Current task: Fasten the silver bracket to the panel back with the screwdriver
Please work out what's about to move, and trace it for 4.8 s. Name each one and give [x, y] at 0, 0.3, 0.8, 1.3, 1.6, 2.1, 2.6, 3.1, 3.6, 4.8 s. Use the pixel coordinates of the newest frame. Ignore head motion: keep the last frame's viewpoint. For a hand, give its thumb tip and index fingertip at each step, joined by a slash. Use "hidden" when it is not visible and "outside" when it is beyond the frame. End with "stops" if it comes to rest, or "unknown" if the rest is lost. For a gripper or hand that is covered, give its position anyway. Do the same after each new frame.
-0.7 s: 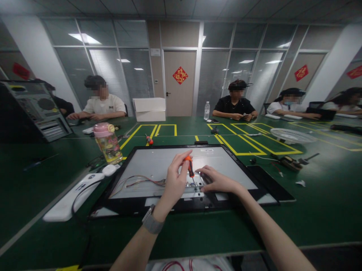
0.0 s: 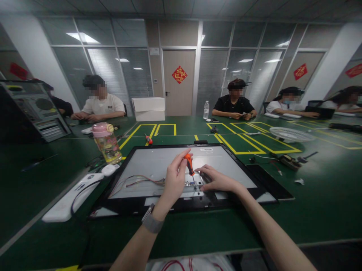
left hand: [186, 159]/[191, 150] [185, 159]/[191, 150] [185, 159]/[188, 148] [191, 162]/[191, 156] [183, 159]/[190, 152] [186, 160]/[191, 155] [189, 161]/[191, 155] stops

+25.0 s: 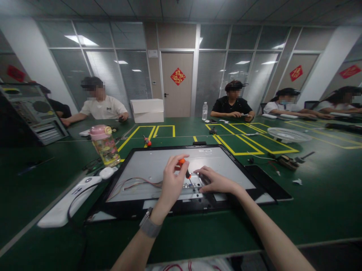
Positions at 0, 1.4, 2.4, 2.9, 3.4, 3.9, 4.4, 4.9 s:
orange and black screwdriver: [187, 173] [176, 170] [173, 172] stops
left hand: [186, 163]/[189, 157] [181, 162]/[178, 154] [176, 159]/[181, 156] [172, 157]/[176, 155] [169, 156]/[172, 154] [169, 156]/[173, 155] [171, 156]/[174, 156] [170, 156]/[175, 156]

